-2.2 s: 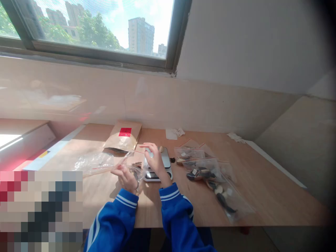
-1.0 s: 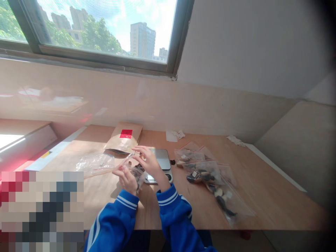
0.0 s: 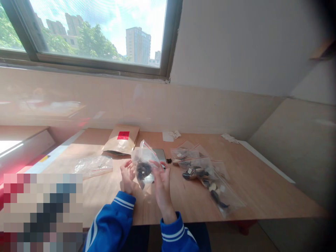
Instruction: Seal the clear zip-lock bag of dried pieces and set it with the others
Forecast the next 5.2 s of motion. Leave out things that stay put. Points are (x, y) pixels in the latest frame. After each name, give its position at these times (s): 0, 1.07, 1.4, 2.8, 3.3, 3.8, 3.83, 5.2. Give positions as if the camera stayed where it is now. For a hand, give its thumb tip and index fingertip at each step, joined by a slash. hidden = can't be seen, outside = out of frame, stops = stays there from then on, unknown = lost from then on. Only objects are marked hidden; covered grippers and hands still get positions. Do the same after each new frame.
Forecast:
clear zip-lock bag of dried pieces: (145, 167) (153, 175) (155, 179) stops
left hand: (122, 166)/(132, 161) (136, 166)/(138, 162) (141, 168)/(145, 168) (142, 169)/(142, 170) (141, 170)/(140, 171) (141, 170)/(140, 171) (141, 170)/(140, 171) (144, 172)/(145, 170)
right hand: (156, 168)/(160, 164) (171, 168)/(166, 169) (172, 170)/(168, 169) (174, 171)/(172, 170) (175, 171)/(172, 170) (175, 172)/(172, 172) (175, 172)/(172, 172) (171, 173)/(171, 173)

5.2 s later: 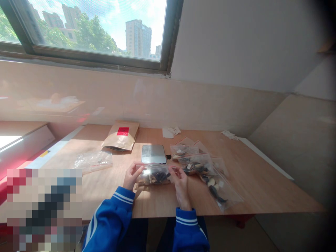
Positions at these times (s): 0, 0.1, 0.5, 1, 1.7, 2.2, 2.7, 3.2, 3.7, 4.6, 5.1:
left hand: (143, 167)/(144, 166) (145, 167)/(145, 166) (146, 168)/(145, 167) (145, 168)/(144, 168) (148, 170)/(147, 169) (147, 170)/(146, 170) (149, 171)/(148, 169) stops
right hand: (170, 169)/(170, 168) (170, 169)/(169, 167) (168, 168)/(167, 168) (169, 168)/(167, 167) (165, 170)/(162, 168) (164, 169)/(162, 170) (165, 170)/(160, 169) (158, 171)/(157, 171) (158, 171)/(156, 170) (155, 172)/(155, 175) (156, 173)/(155, 173)

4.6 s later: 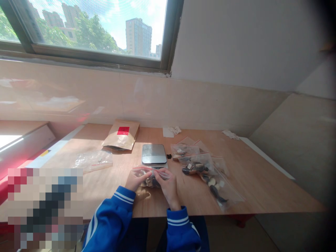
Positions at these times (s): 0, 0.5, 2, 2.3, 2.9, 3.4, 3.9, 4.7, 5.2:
left hand: (152, 173)/(152, 171) (151, 171)/(149, 171) (151, 173)/(151, 171) (151, 172)/(150, 172) (150, 173)/(150, 172) (150, 171)/(149, 172) (146, 166)/(148, 170) (149, 168)/(149, 171) (148, 168)/(148, 171)
right hand: (155, 172)/(155, 174) (157, 172)/(155, 172) (154, 173)/(154, 173) (154, 172)/(154, 172) (153, 173)/(154, 176) (155, 173)/(152, 174) (162, 169)/(153, 172) (163, 171)/(157, 173) (158, 171)/(156, 174)

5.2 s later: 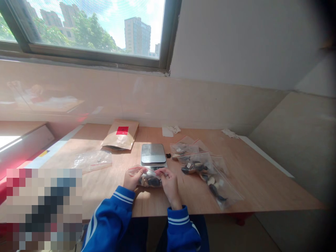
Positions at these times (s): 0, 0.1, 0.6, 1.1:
clear zip-lock bag of dried pieces: (151, 178) (151, 178) (161, 176) (199, 171)
left hand: (147, 168)/(147, 171) (146, 167)/(147, 171) (130, 161)/(147, 170) (131, 162)/(140, 168)
right hand: (157, 170)/(156, 173) (158, 170)/(156, 172) (183, 164)/(173, 169) (212, 159)/(221, 158)

